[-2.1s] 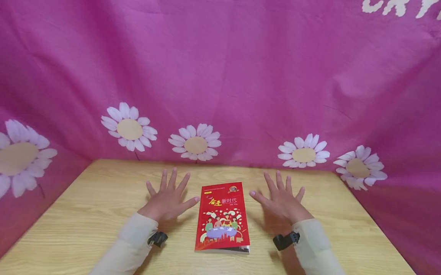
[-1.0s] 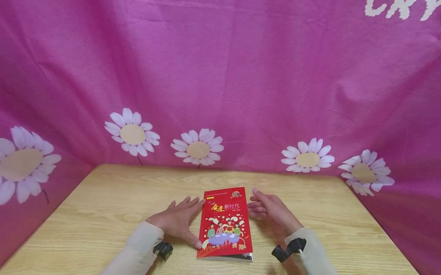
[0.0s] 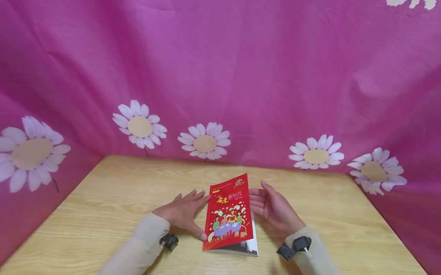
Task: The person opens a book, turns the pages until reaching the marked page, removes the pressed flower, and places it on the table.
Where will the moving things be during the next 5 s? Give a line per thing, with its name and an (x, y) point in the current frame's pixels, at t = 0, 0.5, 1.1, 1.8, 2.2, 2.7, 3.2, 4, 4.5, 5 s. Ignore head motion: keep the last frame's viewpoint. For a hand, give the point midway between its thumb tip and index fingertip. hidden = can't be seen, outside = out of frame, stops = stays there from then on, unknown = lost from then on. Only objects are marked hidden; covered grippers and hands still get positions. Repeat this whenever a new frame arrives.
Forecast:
red paperback book: (230, 215) (225, 218) (208, 214) (207, 216) (208, 216) (215, 215) (221, 214) stops
left hand: (212, 212) (197, 200) (169, 176) (190, 199) (196, 208) (202, 208) (208, 206) stops
right hand: (255, 184) (231, 184) (201, 198) (193, 207) (199, 204) (238, 189) (253, 191) (254, 194) (253, 195) (261, 184)

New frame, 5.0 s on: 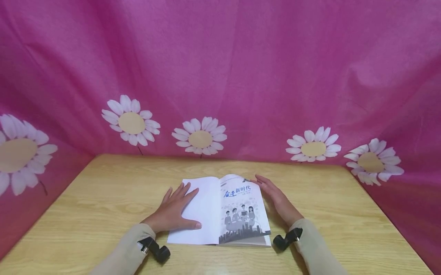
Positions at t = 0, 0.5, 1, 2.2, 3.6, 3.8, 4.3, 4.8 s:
right hand: (258, 179) (257, 182) (240, 189) (210, 216) (207, 225) (214, 211) (240, 188) (252, 189)

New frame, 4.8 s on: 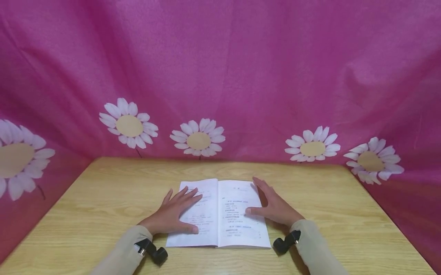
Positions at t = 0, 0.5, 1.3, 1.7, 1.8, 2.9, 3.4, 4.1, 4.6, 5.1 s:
right hand: (251, 190) (248, 195) (255, 182) (257, 186) (257, 184) (232, 198) (215, 211) (206, 225) stops

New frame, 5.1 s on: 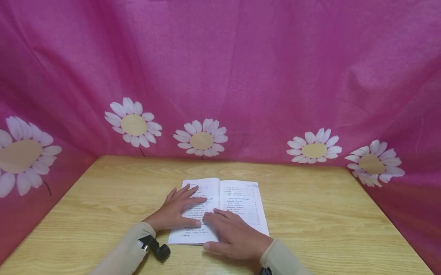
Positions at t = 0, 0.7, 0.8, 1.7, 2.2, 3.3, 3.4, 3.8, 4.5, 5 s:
right hand: (207, 226) (232, 200) (238, 196) (247, 196) (244, 193) (253, 176) (251, 176) (253, 177) (240, 181) (222, 203)

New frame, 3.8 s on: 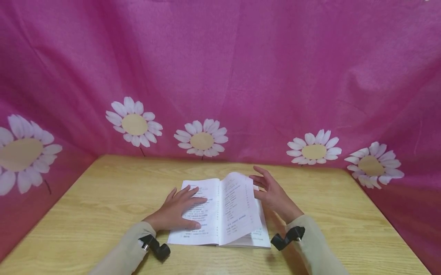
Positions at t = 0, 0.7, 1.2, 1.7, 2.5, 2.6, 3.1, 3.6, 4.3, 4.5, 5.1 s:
left hand: (208, 209) (208, 208) (196, 182) (188, 177) (190, 176) (194, 179) (206, 200) (208, 208) (208, 208) unknown
right hand: (253, 177) (240, 181) (222, 203) (213, 213) (207, 225) (207, 226) (206, 228) (207, 229) (227, 202) (237, 197) unknown

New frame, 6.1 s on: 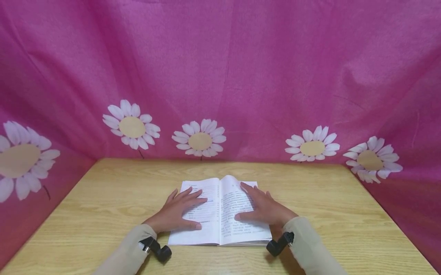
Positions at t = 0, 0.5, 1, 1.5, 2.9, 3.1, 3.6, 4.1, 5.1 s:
right hand: (240, 196) (240, 183) (236, 190) (241, 179) (218, 210) (216, 213) (213, 218) (211, 224) (211, 225)

